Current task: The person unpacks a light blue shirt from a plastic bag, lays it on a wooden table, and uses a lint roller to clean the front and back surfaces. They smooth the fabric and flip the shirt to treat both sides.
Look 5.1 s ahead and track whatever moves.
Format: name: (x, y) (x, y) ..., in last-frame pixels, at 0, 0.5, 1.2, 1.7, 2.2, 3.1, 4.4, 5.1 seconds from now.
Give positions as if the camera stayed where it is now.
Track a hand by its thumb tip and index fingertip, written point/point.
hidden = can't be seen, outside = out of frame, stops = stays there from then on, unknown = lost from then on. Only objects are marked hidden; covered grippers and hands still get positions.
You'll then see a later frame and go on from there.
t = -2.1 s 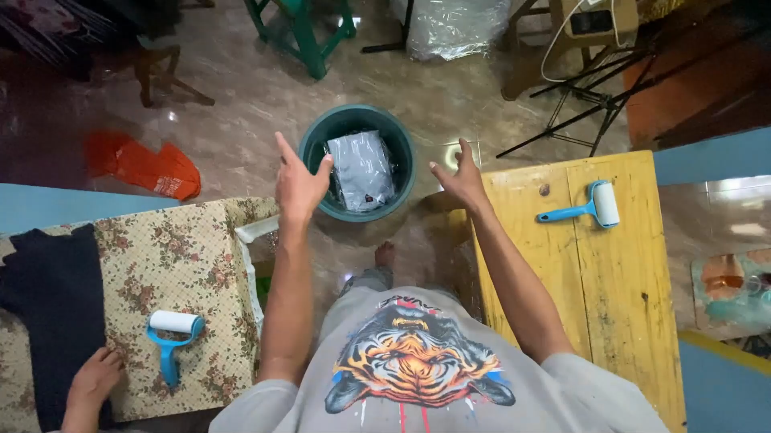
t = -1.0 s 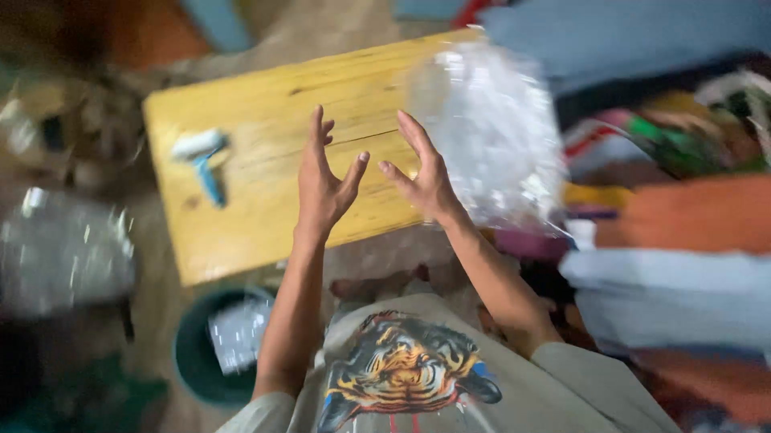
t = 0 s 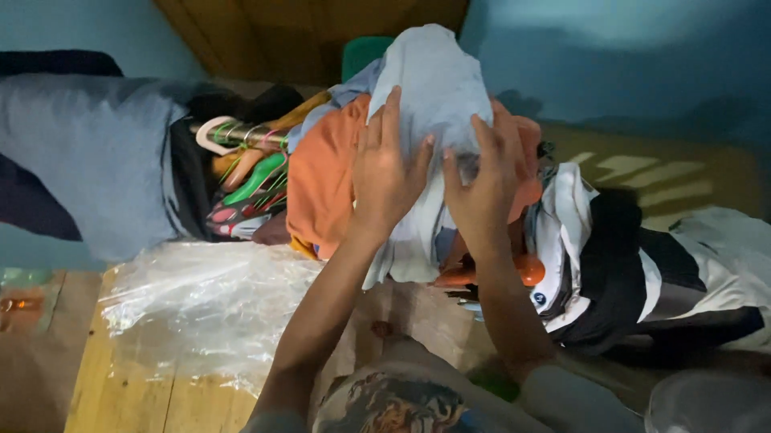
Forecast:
light blue collared shirt: (431, 132) (434, 138) (417, 273) outside outside outside outside outside
left hand: (430, 137)/(397, 87) (437, 128)/(446, 131) (414, 357)/(433, 346) outside/(351, 372) outside outside outside outside
right hand: (451, 141)/(476, 109) (455, 150)/(455, 144) (482, 232)/(478, 225) outside (381, 392)/(367, 379) outside outside outside

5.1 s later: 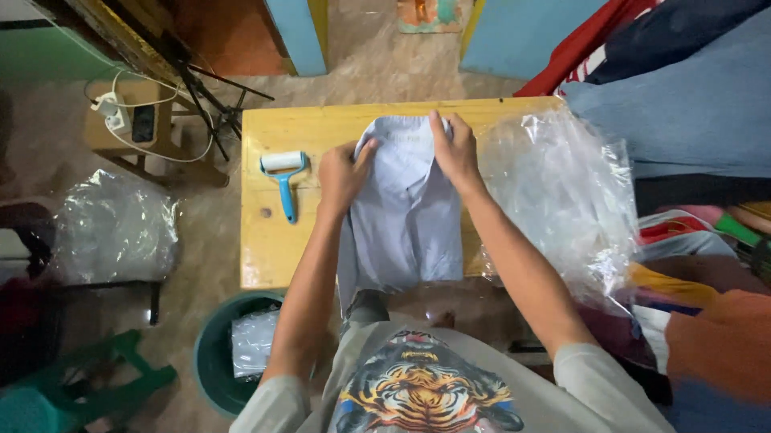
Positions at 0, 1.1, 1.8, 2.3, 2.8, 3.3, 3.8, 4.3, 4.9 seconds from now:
light blue collared shirt: (401, 210) (386, 203) stops
left hand: (375, 144)/(366, 162) (369, 201)/(357, 175) (369, 205)/(358, 186) (367, 212)/(357, 186) (361, 205)/(354, 187) (377, 160)/(379, 154) (361, 156)/(364, 146) (386, 168)/(391, 172) (372, 129)/(351, 103)
right hand: (432, 112)/(437, 133) (431, 168)/(427, 172) (411, 148)/(413, 141) (374, 159)/(368, 150) (380, 163)/(388, 160) (407, 152)/(395, 135) (393, 135)/(387, 135) (402, 147)/(401, 138) (401, 139)/(398, 145)

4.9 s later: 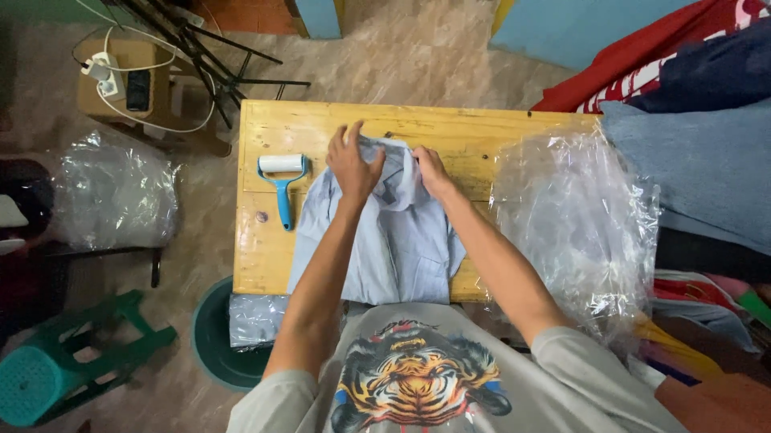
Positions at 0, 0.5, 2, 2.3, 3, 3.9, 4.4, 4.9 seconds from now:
light blue collared shirt: (388, 231) (396, 234) (394, 232) (393, 233) (394, 226) (395, 222) stops
left hand: (380, 150)/(359, 121) (398, 146)/(396, 156) (367, 149)/(367, 157) (357, 146)/(354, 143) (348, 152)/(351, 132) (357, 145)/(372, 140) (379, 144)/(384, 141) (372, 145)/(376, 141)
right hand: (413, 153)/(409, 157) (409, 147)/(412, 165) (426, 143)/(432, 159) (430, 142)/(435, 161) (430, 149)/(431, 143) (436, 146)/(434, 139) (438, 149)/(437, 156) (427, 137)/(426, 134)

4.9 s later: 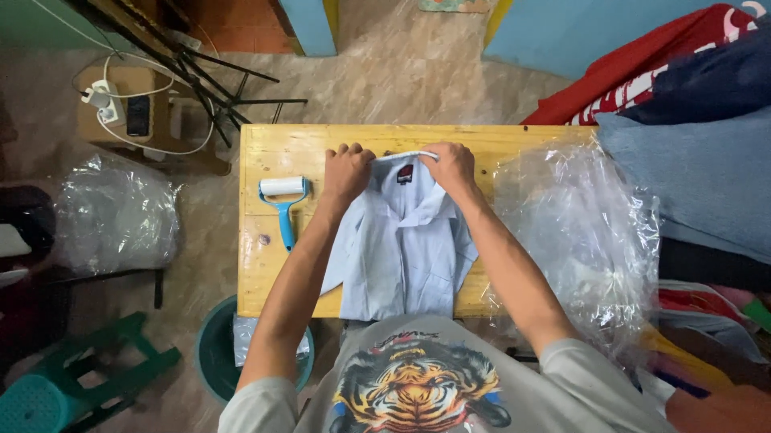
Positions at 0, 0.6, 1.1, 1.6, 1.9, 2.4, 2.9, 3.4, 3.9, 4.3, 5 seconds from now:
left hand: (368, 166)/(372, 161) (365, 163)/(355, 146) (374, 195)/(357, 171) (377, 189)/(369, 176) (392, 172)/(372, 177) (374, 181)/(369, 185) (397, 187)/(383, 184) (404, 184)/(395, 168) (371, 231)/(356, 216) (357, 227)/(340, 213) (341, 221)/(328, 205)
right hand: (421, 157)/(421, 154) (448, 147)/(461, 124) (421, 186)/(417, 177) (421, 180)/(421, 176) (384, 146)/(376, 133) (388, 131)/(377, 137) (434, 134)/(446, 141) (414, 143)/(420, 161) (443, 219)/(455, 208) (441, 210)/(446, 206) (449, 235)/(447, 199)

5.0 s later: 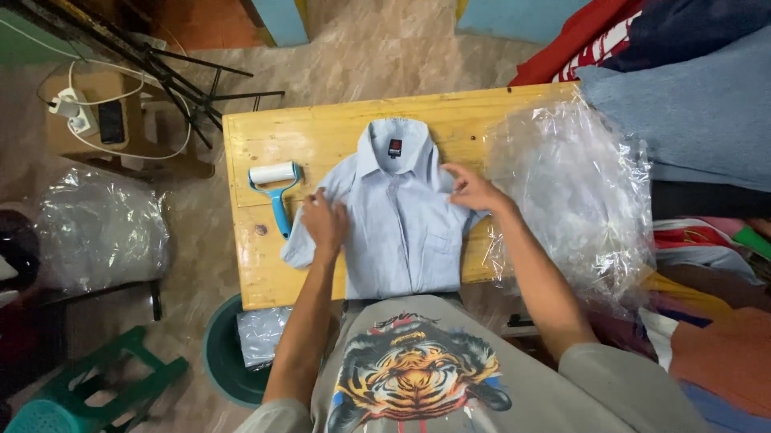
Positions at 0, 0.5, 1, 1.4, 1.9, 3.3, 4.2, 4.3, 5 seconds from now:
blue-handled lint roller: (275, 191) (275, 191) (275, 191) (275, 191) (275, 191) (273, 180) (273, 162) stops
left hand: (338, 204)/(323, 189) (383, 213)/(373, 185) (378, 202)/(364, 175) (381, 197)/(363, 170) (384, 194)/(365, 169) (282, 201)/(268, 195) (275, 242)/(268, 241) (254, 235)/(249, 234) (337, 263)/(328, 271)
right hand: (449, 202)/(443, 168) (475, 171)/(475, 159) (456, 176)/(464, 174) (500, 155)/(517, 146) (502, 143)/(521, 149) (381, 215)/(403, 203) (382, 244)/(392, 221) (386, 242)/(398, 221) (445, 255)/(454, 248)

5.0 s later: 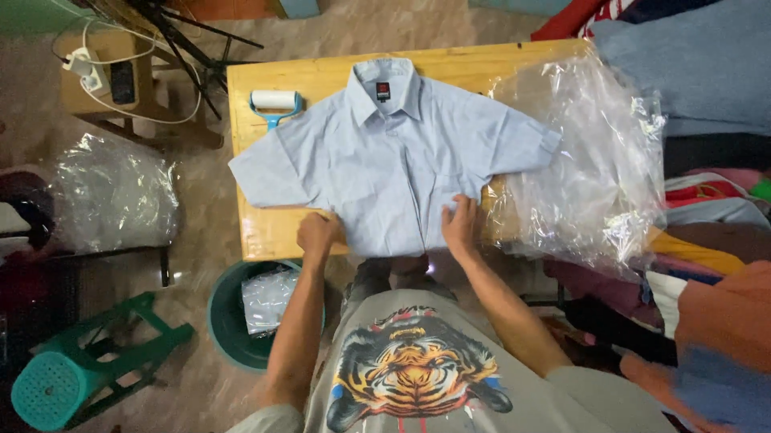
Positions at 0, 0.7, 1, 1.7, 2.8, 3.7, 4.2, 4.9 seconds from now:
left hand: (335, 216)/(326, 224) (307, 223)/(295, 226) (325, 235)/(311, 238) (347, 188)/(346, 174) (380, 134)/(380, 134) (380, 128)/(382, 125) stops
right hand: (444, 209)/(453, 200) (463, 216)/(473, 212) (471, 229)/(483, 215) (416, 179)/(415, 171) (391, 117)/(389, 121) (385, 117)/(382, 117) (384, 116)/(388, 115) (386, 121)/(389, 121)

